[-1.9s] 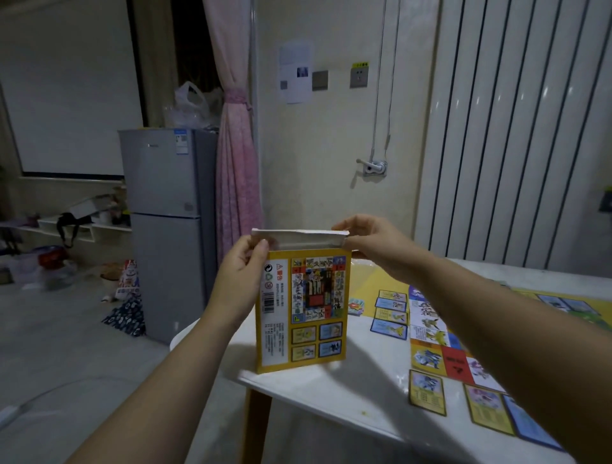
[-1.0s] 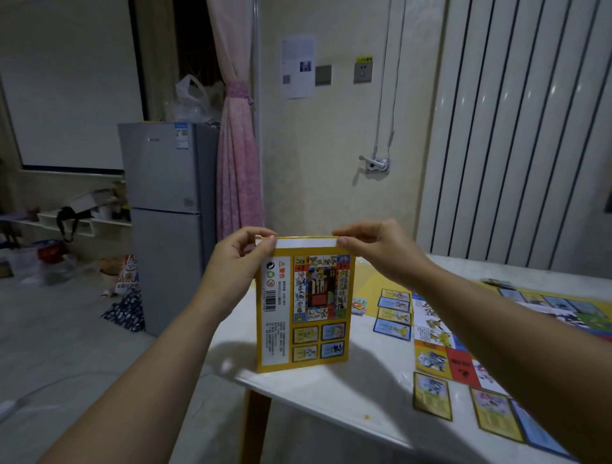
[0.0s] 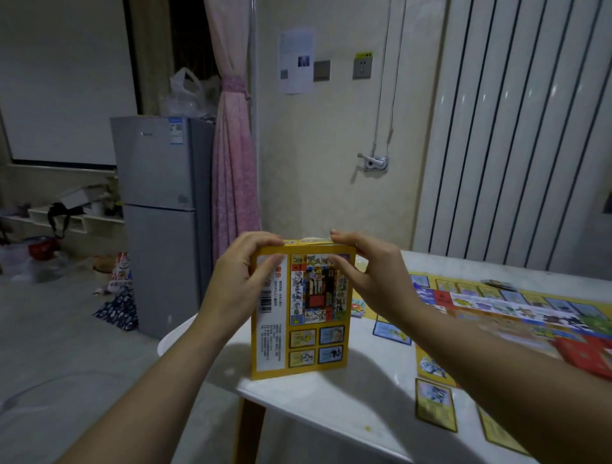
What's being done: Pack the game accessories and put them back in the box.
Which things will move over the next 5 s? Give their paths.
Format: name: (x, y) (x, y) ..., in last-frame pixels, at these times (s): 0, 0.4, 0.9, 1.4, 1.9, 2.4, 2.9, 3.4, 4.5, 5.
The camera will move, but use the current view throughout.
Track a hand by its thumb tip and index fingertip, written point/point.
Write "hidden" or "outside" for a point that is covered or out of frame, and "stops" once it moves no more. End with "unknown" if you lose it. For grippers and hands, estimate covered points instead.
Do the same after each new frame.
yellow game box: (302, 310) (301, 305) (302, 296) (301, 297) (302, 300) (494, 194) outside outside outside outside
left hand: (279, 251)/(286, 243) (279, 248)/(262, 221) (280, 248)/(264, 221) (279, 252)/(268, 227) (278, 247)/(266, 224) (413, 235)/(440, 210) outside outside outside outside
right hand: (329, 255)/(329, 234) (328, 252)/(340, 240) (342, 231)/(345, 236) (345, 238)/(347, 246) (327, 259)/(328, 244) (488, 200)/(501, 187) outside outside outside outside

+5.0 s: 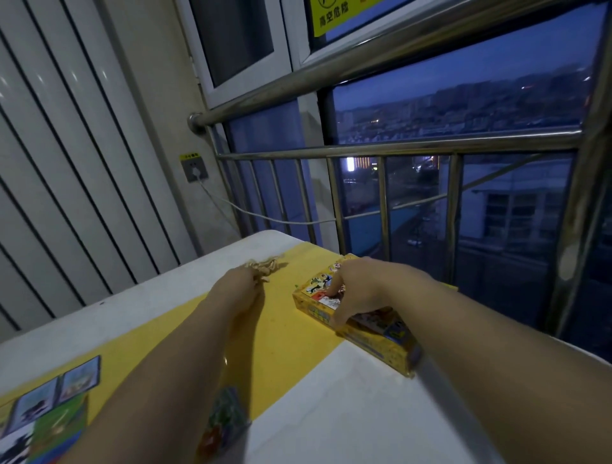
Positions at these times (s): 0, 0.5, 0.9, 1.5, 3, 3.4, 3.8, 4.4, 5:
yellow game box: (368, 311) (375, 314) (329, 446) hidden hidden hidden hidden hidden hidden
crumpled beige paper scraps: (265, 268) (259, 272) outside hidden outside outside hidden hidden hidden
left hand: (257, 281)/(260, 275) (219, 284)/(239, 275) outside unknown
right hand: (327, 321)/(325, 292) (313, 301)/(316, 266) unknown

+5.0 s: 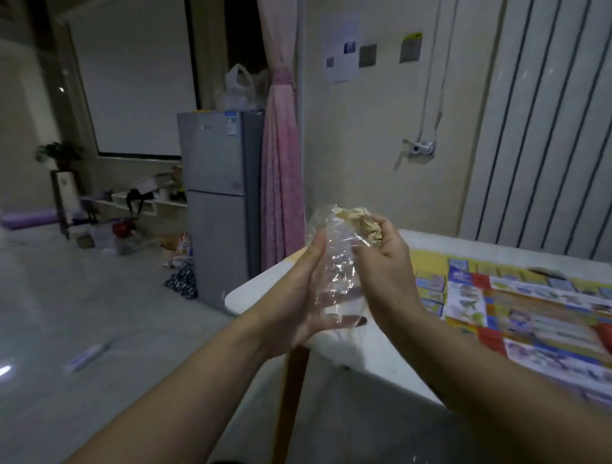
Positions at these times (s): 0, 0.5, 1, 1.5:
crumpled beige paper scraps: (360, 225) (232, 408) outside hidden
clear plastic wrapper: (337, 268) (236, 431) outside (235, 449)
left hand: (329, 231)/(367, 244) (243, 402)/(255, 404) (232, 459)/(250, 434) outside/(236, 420)
right hand: (349, 237)/(347, 214) (234, 420)/(221, 416) outside/(213, 419) (255, 454)/(241, 437)

